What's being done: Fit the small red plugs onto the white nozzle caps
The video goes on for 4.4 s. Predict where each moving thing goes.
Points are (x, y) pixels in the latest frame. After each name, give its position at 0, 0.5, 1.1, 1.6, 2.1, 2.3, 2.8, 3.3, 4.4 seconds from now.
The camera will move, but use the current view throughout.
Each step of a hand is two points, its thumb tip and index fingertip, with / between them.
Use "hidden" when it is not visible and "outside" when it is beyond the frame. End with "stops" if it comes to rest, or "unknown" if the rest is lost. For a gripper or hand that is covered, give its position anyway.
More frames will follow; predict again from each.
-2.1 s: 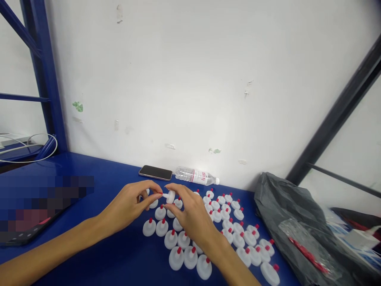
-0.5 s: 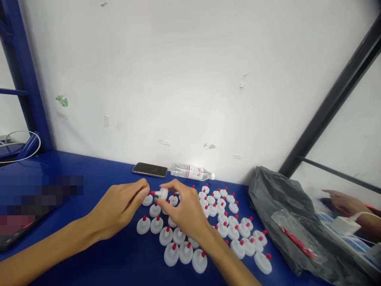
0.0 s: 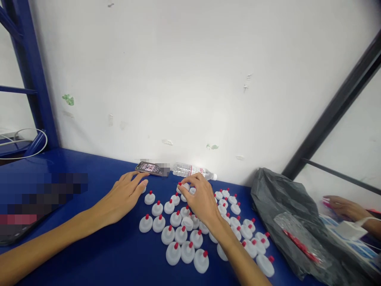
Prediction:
white nozzle cap with red plug: (181, 188) (178, 185) (170, 189) stops
left hand: (145, 181)/(148, 175) (150, 186)/(154, 174) (152, 201)/(158, 182) (152, 195)/(156, 175) (149, 187)/(161, 177) (144, 180)/(157, 173) (155, 206)/(166, 186) (173, 266)/(196, 232) (171, 271)/(192, 248)
right hand: (181, 185)/(180, 185) (182, 186)/(176, 185) (176, 190)/(173, 197) (178, 189)/(172, 184) (206, 172)/(202, 171) (222, 168)/(216, 169) (251, 175)/(241, 181) (253, 178)/(244, 185) (243, 181)/(244, 182)

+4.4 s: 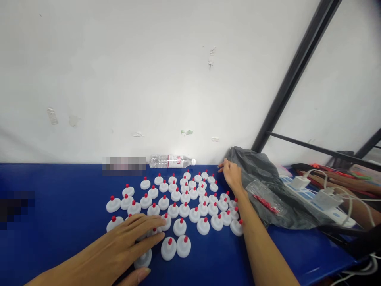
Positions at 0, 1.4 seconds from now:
cluster of white caps with red plugs: (207, 203) (195, 209)
left hand: (146, 266)/(166, 238) (103, 173)/(119, 174)
right hand: (219, 162)/(220, 163) (199, 157)/(196, 157)

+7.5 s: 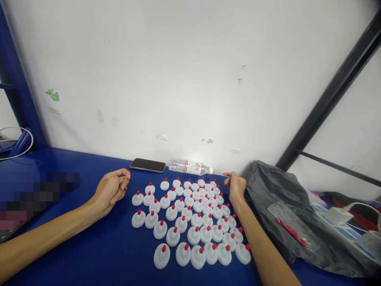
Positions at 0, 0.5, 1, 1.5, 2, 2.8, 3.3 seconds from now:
left hand: (122, 189)/(128, 180) (123, 187)/(132, 179) (132, 179)/(140, 168) (131, 178)/(135, 174) (131, 182)/(130, 192) (123, 191)/(136, 169) (127, 190)/(136, 171)

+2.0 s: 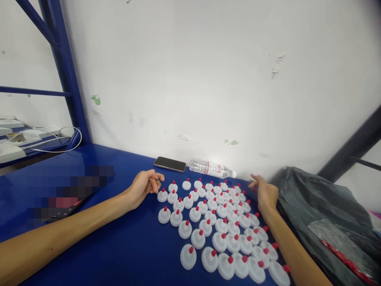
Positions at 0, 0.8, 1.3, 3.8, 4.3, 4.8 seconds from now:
left hand: (157, 178)/(156, 188) (150, 186)/(160, 167) (153, 186)/(161, 168) (161, 201)/(162, 205) unknown

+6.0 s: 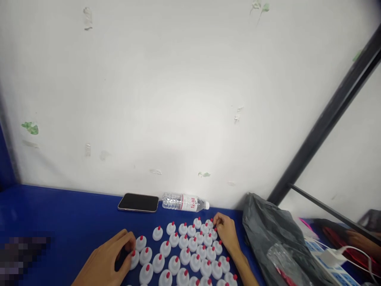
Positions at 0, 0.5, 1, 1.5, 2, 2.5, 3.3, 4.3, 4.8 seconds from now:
white nozzle cap: (133, 260) (133, 260) (131, 246) (128, 234) (121, 235) (121, 241) (121, 238) (130, 239) (142, 258)
small red plug: (133, 253) (133, 253) (130, 237) (127, 223) (122, 224) hidden hidden (128, 230) (134, 255)
right hand: (220, 227)/(214, 226) (220, 228)/(214, 226) (220, 228)/(214, 226) (221, 228)/(215, 226) (221, 228)/(216, 226) (222, 227)/(217, 226) (222, 227)/(217, 226) (213, 217)/(208, 213) (128, 269)/(137, 250)

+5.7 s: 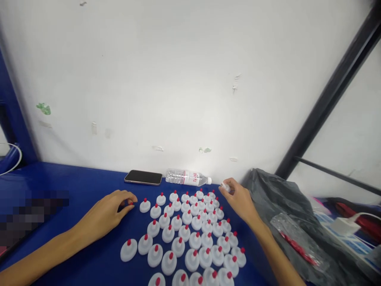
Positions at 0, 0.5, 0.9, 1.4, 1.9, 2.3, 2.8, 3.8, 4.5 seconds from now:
white nozzle cap: (226, 188) (224, 191) (225, 200) (226, 205) stops
white nozzle cap: (145, 206) (145, 206) (145, 206) (141, 209) (159, 213) (168, 232) hidden hidden (230, 216)
small red plug: (130, 202) (129, 201) (129, 201) hidden hidden hidden hidden hidden (133, 210)
small red plug: (145, 199) (145, 199) (145, 199) (141, 202) (151, 215) (157, 228) (147, 221) (132, 211) (135, 218)
left hand: (134, 203)/(135, 202) (131, 205)/(136, 204) (135, 201)/(138, 202) (140, 205)/(146, 203) (147, 218)/(154, 216) (157, 234)/(163, 230) (143, 207)/(128, 229) (134, 215)/(137, 217) (137, 243)/(120, 250)
right hand: (222, 186)/(222, 186) (222, 187)/(221, 189) (225, 195)/(225, 196) (224, 191)/(224, 195) (192, 210)/(189, 191) (163, 243)/(159, 223) (192, 206)/(185, 200) unknown

